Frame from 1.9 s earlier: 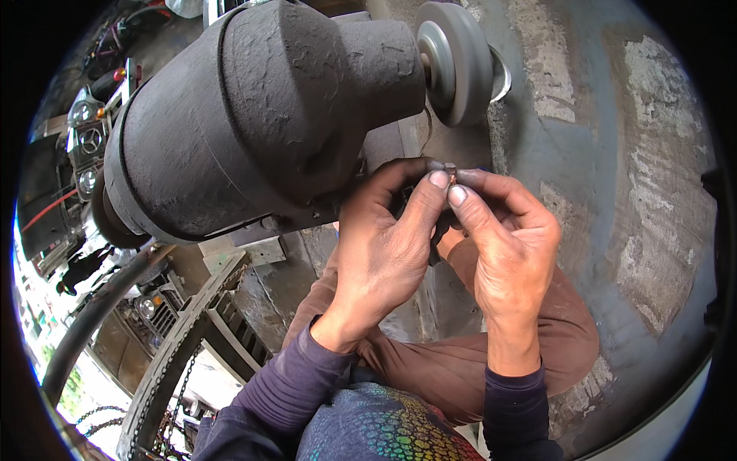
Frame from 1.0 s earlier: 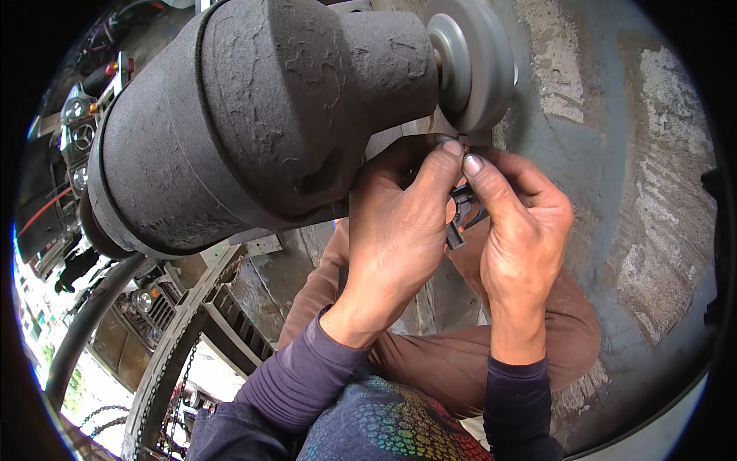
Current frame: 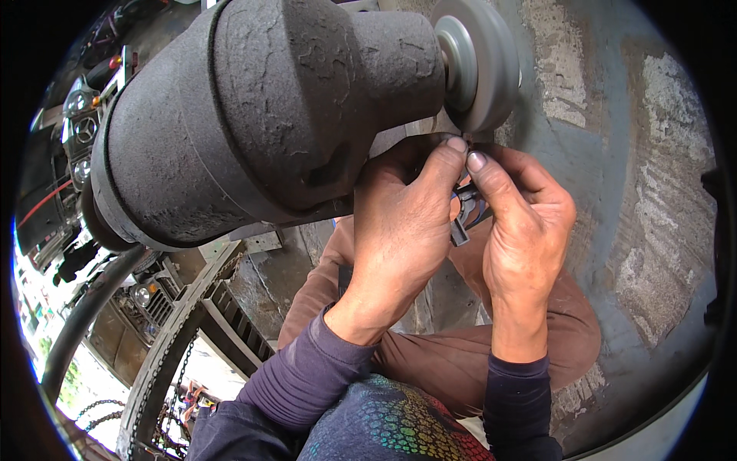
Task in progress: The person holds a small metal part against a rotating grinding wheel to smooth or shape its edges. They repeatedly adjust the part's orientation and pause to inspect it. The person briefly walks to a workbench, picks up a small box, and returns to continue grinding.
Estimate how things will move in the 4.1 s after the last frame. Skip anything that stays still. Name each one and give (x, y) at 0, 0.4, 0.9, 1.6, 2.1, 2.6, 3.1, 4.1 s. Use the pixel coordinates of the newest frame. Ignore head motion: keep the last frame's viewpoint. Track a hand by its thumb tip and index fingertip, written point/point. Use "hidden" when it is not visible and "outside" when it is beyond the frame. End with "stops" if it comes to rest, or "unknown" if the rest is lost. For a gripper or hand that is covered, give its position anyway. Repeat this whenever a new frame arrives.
small metal part: (470, 144) (464, 144) (458, 144) (466, 145) (461, 144) (467, 198) (418, 192) hidden
black ring-shaped brush holder: (466, 211) (465, 213) (459, 213) (465, 215) (463, 213) (354, 254) (328, 233) (282, 311)
left hand: (455, 138)/(470, 166) (451, 140)/(467, 164) (449, 143)/(463, 156) (453, 143)/(467, 173) (447, 141)/(466, 160) (344, 226)/(362, 244) (297, 186)/(320, 203) (271, 278)/(282, 288)

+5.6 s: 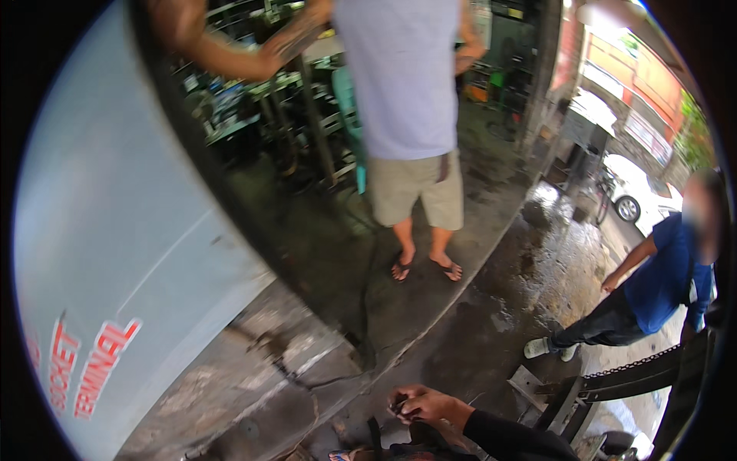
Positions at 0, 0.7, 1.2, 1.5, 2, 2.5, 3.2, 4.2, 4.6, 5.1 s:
black ring-shaped brush holder: hidden (500, 286) (490, 126) (521, 77) hidden hidden hidden hidden hidden hidden
left hand: outside (417, 317)/(414, 320) (499, 128)/(491, 130) (523, 78)/(518, 79) (451, 131)/(453, 139) (466, 85)/(461, 90) (428, 92)/(430, 94) (387, 67)/(390, 71) (371, 65)/(373, 66) (360, 63)/(362, 65)
right hand: (400, 409)/(392, 407) (527, 232)/(528, 250) (554, 215)/(553, 226) (536, 158)/(540, 166) (521, 115)/(525, 121) (494, 88)/(498, 93) (459, 73)/(463, 77) (402, 50)/(405, 52) (383, 61)/(382, 62) (346, 59)/(349, 59)

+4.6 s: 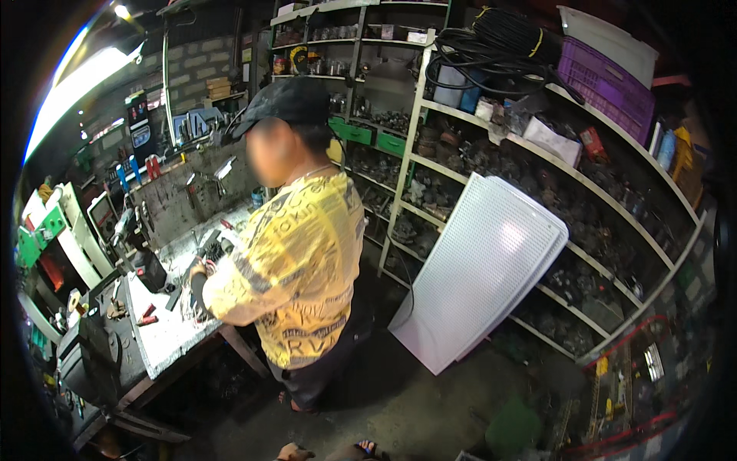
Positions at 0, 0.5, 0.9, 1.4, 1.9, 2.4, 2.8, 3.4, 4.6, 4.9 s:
left hand: (311, 454)/(308, 459) (338, 419)/(340, 425) (388, 410)/(387, 411) (398, 387)/(397, 387) (412, 339)/(413, 342) (381, 330)/(383, 337) (334, 314)/(335, 320) (313, 301)/(313, 308) (308, 233)/(300, 232) (361, 141)/(355, 136)
right hand: outside (440, 352)/(447, 358) (377, 252)/(379, 255) (310, 225)/(307, 227) (276, 263)/(273, 264) (250, 265)/(247, 266) (250, 266)/(243, 267) (262, 269)/(259, 267) (346, 184)/(343, 186) (368, 167)/(365, 167)

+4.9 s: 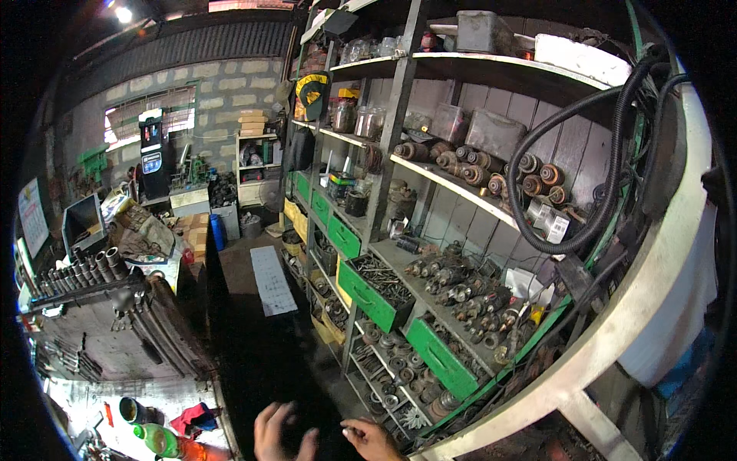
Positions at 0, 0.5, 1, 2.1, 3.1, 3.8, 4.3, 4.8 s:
clear plastic tub of small parts: (449, 122) (449, 122) (454, 128) (268, 445) outside outside stops
small red and blue box: hidden hidden hidden (274, 458) outside outside outside outside
left hand: (304, 428)/(290, 409) (450, 147)/(428, 109) (462, 128)/(437, 103) outside/(250, 452) outside outside outside unknown
right hand: (343, 431)/(343, 420) (369, 440)/(374, 433) (379, 413)/(383, 409) outside unknown

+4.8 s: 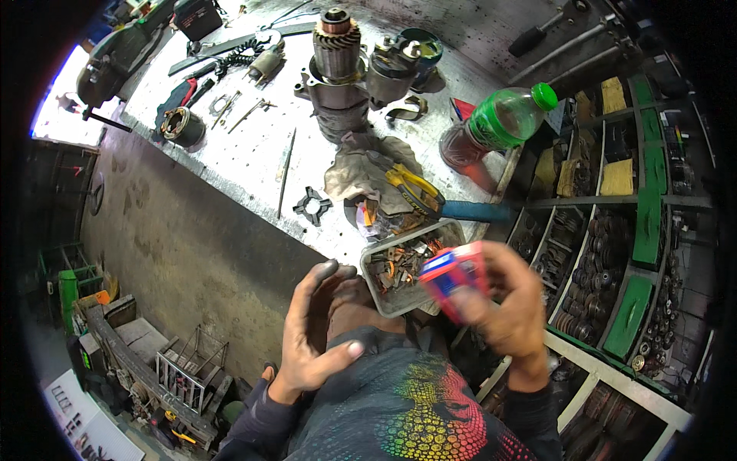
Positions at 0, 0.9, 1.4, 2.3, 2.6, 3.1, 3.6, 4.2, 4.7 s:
clear plastic tub of small parts: (411, 269) (411, 269) (411, 269) (411, 269) (411, 269) (411, 269) (432, 271) hidden hidden
small red and blue box: (455, 277) (356, 321) (357, 318) (431, 291) (441, 278) (441, 278) (450, 279) hidden hidden
carbon brush with wire lead: hidden hidden hidden (463, 333) (470, 338) (445, 321) hidden hidden hidden
left hand: (364, 350)/(327, 258) (386, 330)/(381, 300) (388, 320)/(382, 297) (423, 295)/(437, 259) (449, 341)/(460, 292) (396, 347)/(394, 334) (358, 289)/(364, 286) (588, 290)/(583, 289) (623, 190)/(618, 195)
right hand: (449, 299)/(462, 258) (433, 278)/(433, 275) (419, 270)/(417, 261) (483, 345)/(468, 331) (491, 349)/(474, 339) (448, 337)/(454, 322) (451, 299)/(449, 292) (709, 265)/(718, 263) unknown

